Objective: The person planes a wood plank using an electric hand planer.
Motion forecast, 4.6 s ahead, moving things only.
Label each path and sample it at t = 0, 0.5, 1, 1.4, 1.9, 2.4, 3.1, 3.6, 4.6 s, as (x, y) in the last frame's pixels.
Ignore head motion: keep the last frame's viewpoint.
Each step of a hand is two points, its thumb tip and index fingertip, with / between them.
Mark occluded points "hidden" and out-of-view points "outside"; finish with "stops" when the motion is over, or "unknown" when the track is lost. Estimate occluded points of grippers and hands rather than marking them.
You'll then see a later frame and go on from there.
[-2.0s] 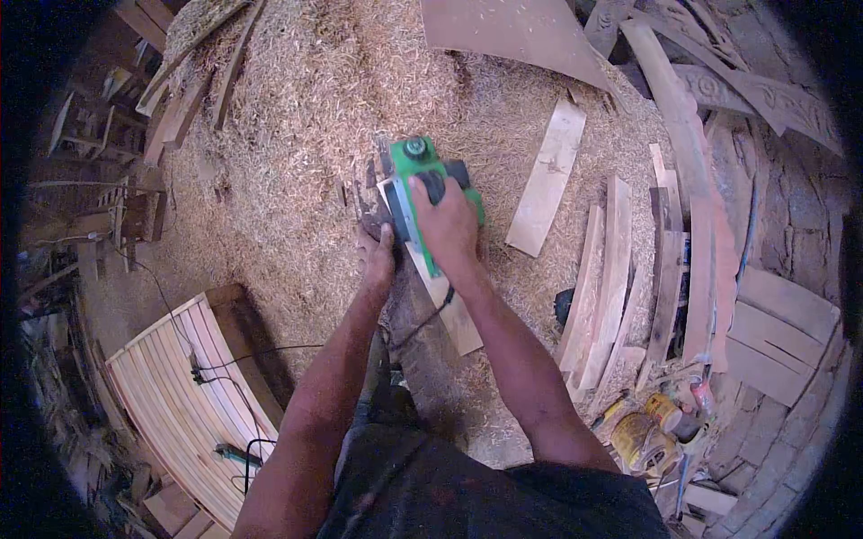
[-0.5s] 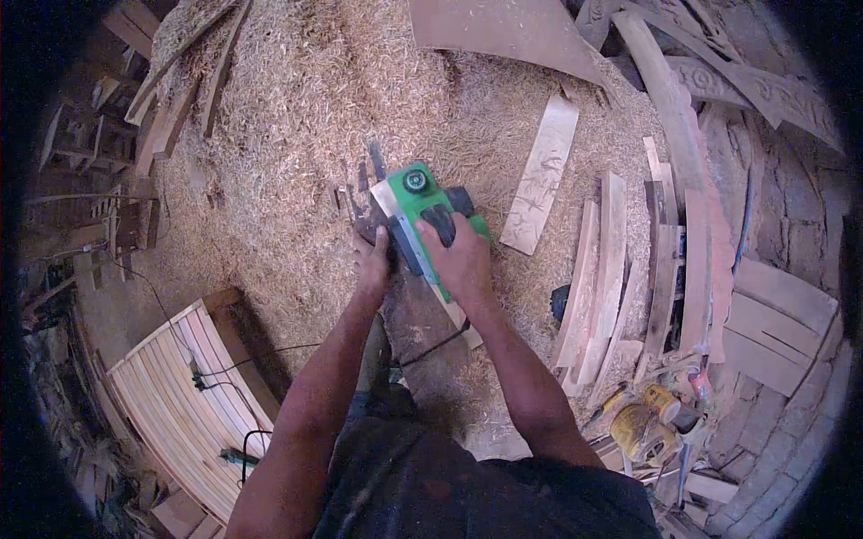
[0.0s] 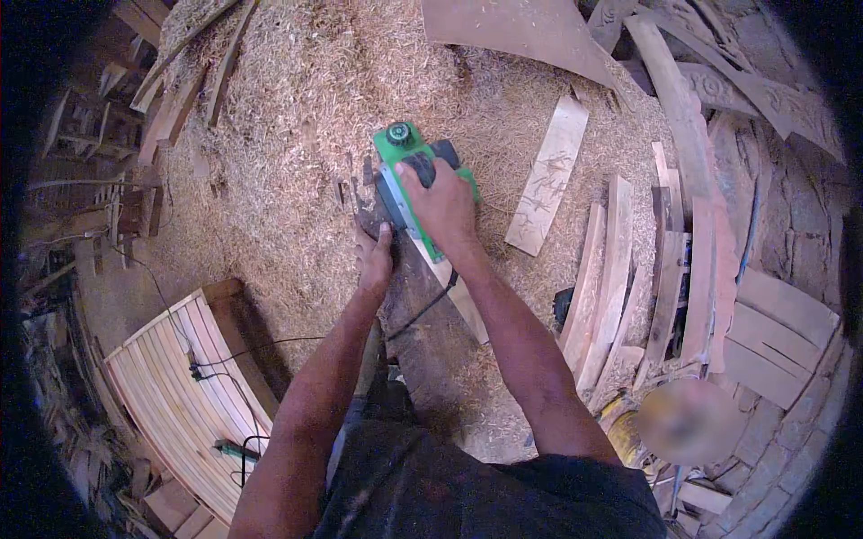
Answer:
green electric hand planer: (418, 186) (471, 292) (472, 283) (445, 218) (417, 181) (503, 431) (480, 490) (475, 489) (435, 384)
light wooden plank: (437, 267) (435, 237) (432, 237) (460, 267) (459, 270) (458, 268) (456, 346) (423, 314) (422, 288)
left hand: (386, 224)/(355, 220) (402, 220)/(354, 227) (399, 218)/(369, 219) (368, 219)/(396, 214) (368, 221)/(399, 214) (439, 294)/(476, 262) (458, 331)/(452, 312) (454, 332)/(425, 294) (430, 261)/(399, 196)
right hand: (398, 168)/(427, 172) (463, 308)/(484, 290) (459, 305)/(483, 295) (413, 231)/(439, 235) (369, 173)/(396, 181) (488, 435)/(504, 422) (499, 489)/(495, 483) (492, 489)/(491, 481) (418, 408)/(440, 400)

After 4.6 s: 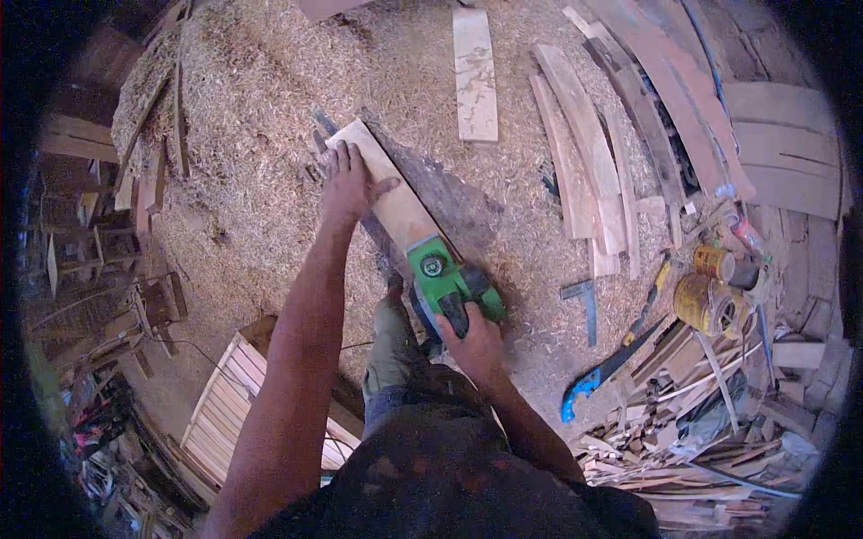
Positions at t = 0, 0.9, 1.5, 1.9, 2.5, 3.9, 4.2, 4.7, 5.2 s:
green electric hand planer: (448, 291) (397, 221) (341, 156) (334, 153) (459, 264) (450, 297) (424, 253) (348, 163) (352, 180)
light wooden plank: (396, 205) (372, 176) (385, 222) (385, 222) (393, 197) (391, 201) (384, 191) (391, 205) (385, 211)
left hand: (398, 183)/(348, 144) (354, 154)/(343, 137) (362, 298)/(353, 297) (341, 221)/(344, 226) (361, 181)/(346, 192) (362, 174)/(349, 181) (361, 174)/(361, 177) (314, 194)/(347, 185) (319, 175)/(341, 174)
right hand: (438, 320)/(463, 309) (387, 236)/(416, 234) (320, 147)/(351, 145) (315, 146)/(349, 141) (457, 285)/(479, 277) (445, 325)/(470, 315) (409, 279)/(437, 269) (329, 168)/(359, 166) (330, 182)/(362, 169)

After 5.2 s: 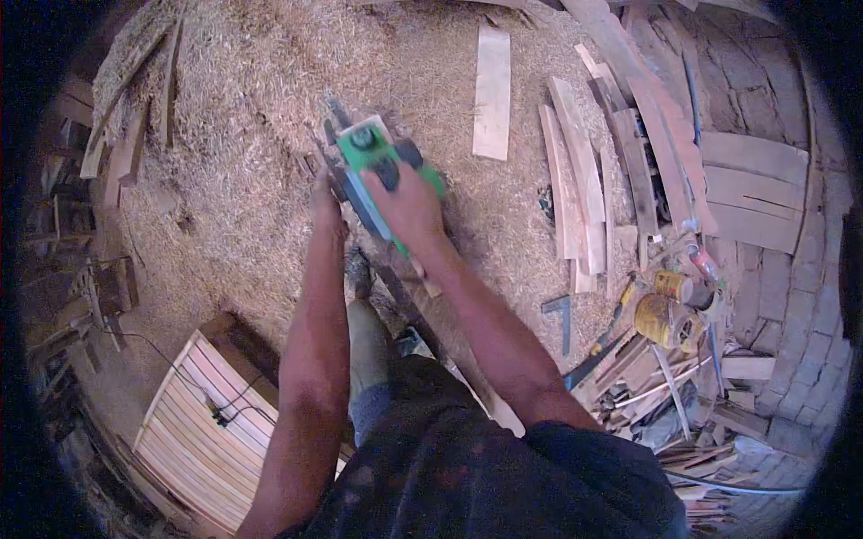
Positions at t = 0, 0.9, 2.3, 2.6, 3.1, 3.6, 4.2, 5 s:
green electric hand planer: (384, 179) (447, 278) (351, 137) (379, 169) (479, 275) (430, 182) (422, 189) (448, 211)
light wooden plank: (402, 216) (403, 193) (394, 212) (398, 207) (409, 195) (396, 191) (406, 203) (402, 190)
left hand: (327, 168)/(344, 170) (366, 160)/(325, 164) (308, 171)/(341, 153) (329, 166)/(344, 158) (370, 167)/(328, 168) (361, 165)/(327, 171) (351, 163)/(337, 168) (368, 166)/(330, 168)
right hand: (365, 178)/(392, 169) (439, 298)/(460, 298) (331, 120)/(360, 126) (366, 163)/(391, 163) (480, 302)/(496, 293) (419, 185)/(439, 187) (415, 186)/(434, 183) (444, 224)/(461, 221)

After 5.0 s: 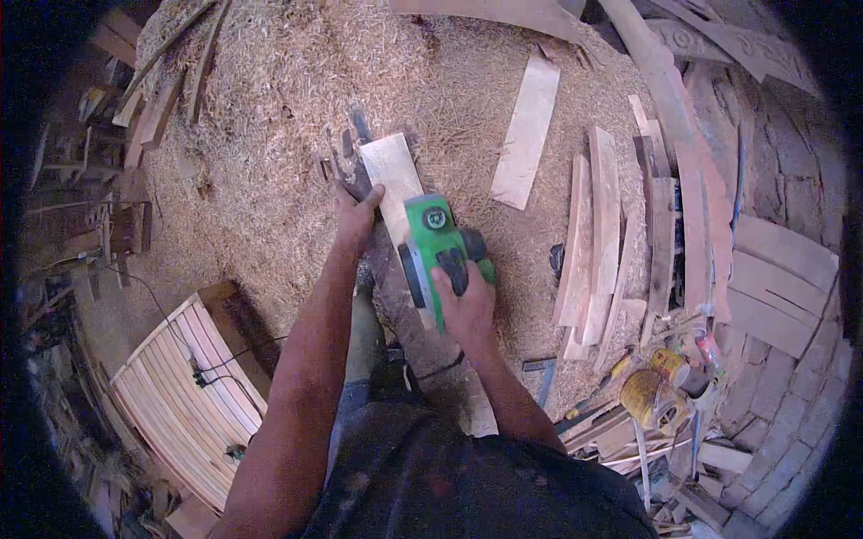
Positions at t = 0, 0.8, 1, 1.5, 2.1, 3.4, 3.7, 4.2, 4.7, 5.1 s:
green electric hand planer: (444, 259) (423, 239) (454, 342) (434, 304) (395, 196) (461, 281) (439, 218) (407, 139) (506, 444) (493, 454)
light wooden plank: (405, 222) (406, 232) (414, 224) (410, 219) (410, 228) (414, 220) (404, 219) (411, 231) (421, 237) (394, 251)
left hand: (379, 187)/(345, 178) (369, 180)/(342, 182) (381, 187)/(343, 182) (379, 187)/(344, 181) (337, 177)/(371, 175) (380, 186)/(356, 179) (377, 185)/(356, 182) (351, 179)/(347, 180) (443, 227)/(384, 198) (404, 260)/(372, 223)
right hand: (435, 272)/(455, 270) (410, 240)/(432, 236) (444, 366)/(466, 354) (419, 324)/(443, 324) (376, 202)/(406, 206) (450, 307)/(473, 303) (425, 232)/(448, 235) (391, 124)/(413, 133) (519, 432)/(520, 428) (512, 451)/(510, 444)

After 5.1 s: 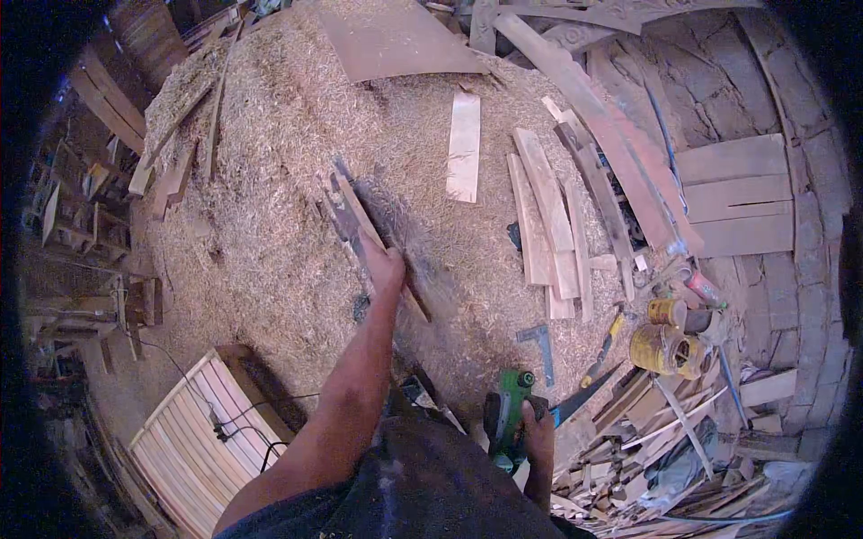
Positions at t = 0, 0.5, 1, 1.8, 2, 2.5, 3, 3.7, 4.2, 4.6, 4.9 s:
green electric hand planer: (510, 418) (504, 415) (429, 331) (371, 227) (346, 182) (387, 252) (411, 285) (336, 163) (421, 308) (378, 239) (345, 190)
light wooden plank: (380, 247) (371, 238) (371, 241) (363, 230) (377, 250) (368, 231) (367, 229) (376, 246) (371, 233) (362, 225) (377, 248)
left hand: (389, 252)/(360, 229) (378, 229)/(349, 209) (364, 217)/(354, 207) (335, 224)/(356, 220) (337, 225)/(360, 225) (337, 218)/(356, 217) (363, 220)/(353, 214) (337, 221)/(357, 219) (339, 222)/(358, 217) (332, 219)/(355, 216) (336, 229)/(356, 227)
right hand: (526, 407)/(524, 405) (518, 399)/(518, 399) (428, 352)/(446, 349) (366, 217)/(389, 223) (336, 159)/(359, 168) (383, 249)/(401, 249) (413, 293)/(434, 291) (326, 140)/(349, 148) (420, 322)/(438, 319) (369, 238)/(396, 241) (336, 168)/(357, 177)

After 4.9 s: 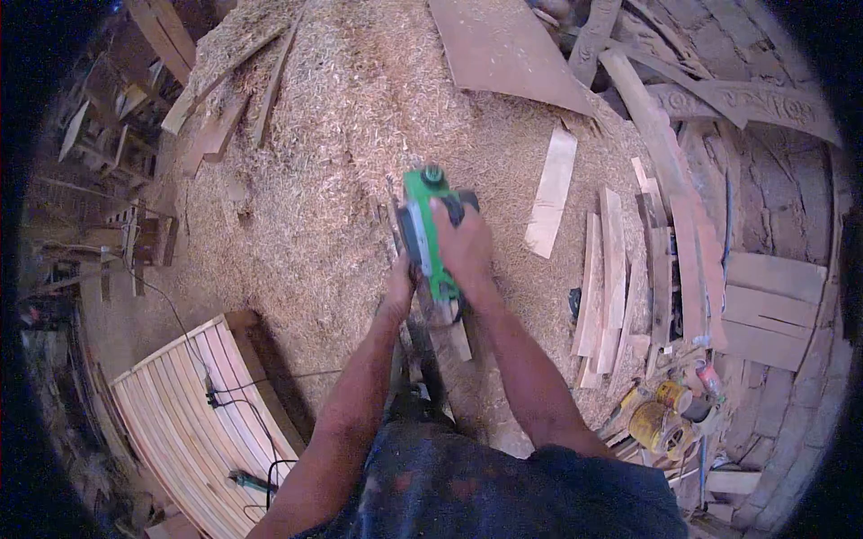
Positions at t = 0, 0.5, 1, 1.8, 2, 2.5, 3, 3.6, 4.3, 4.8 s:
green electric hand planer: (436, 229) (451, 275) (475, 355) (418, 184) (447, 262) (475, 355) (432, 217) (495, 312) (520, 444) (525, 449)
light wooden plank: (438, 280) (435, 268) (437, 265) (443, 285) (437, 266) (436, 261) (437, 275) (443, 249) (458, 126) (451, 298)
left hand: (400, 250)/(420, 248) (403, 246)/(422, 242) (406, 245)/(424, 240) (402, 246)/(421, 243) (400, 248)/(418, 247) (403, 246)/(423, 240) (394, 254)/(414, 252) (415, 236)/(412, 219) (470, 97)/(476, 109) (456, 273)/(430, 253)
right hand: (434, 203)/(450, 213) (449, 259)/(463, 259) (470, 367)/(489, 370) (415, 156)/(435, 165) (441, 251)/(456, 250) (465, 373)/(487, 369) (422, 208)/(442, 214) (500, 313)/(505, 312) (551, 427)/(537, 432) (550, 433)/(544, 436)

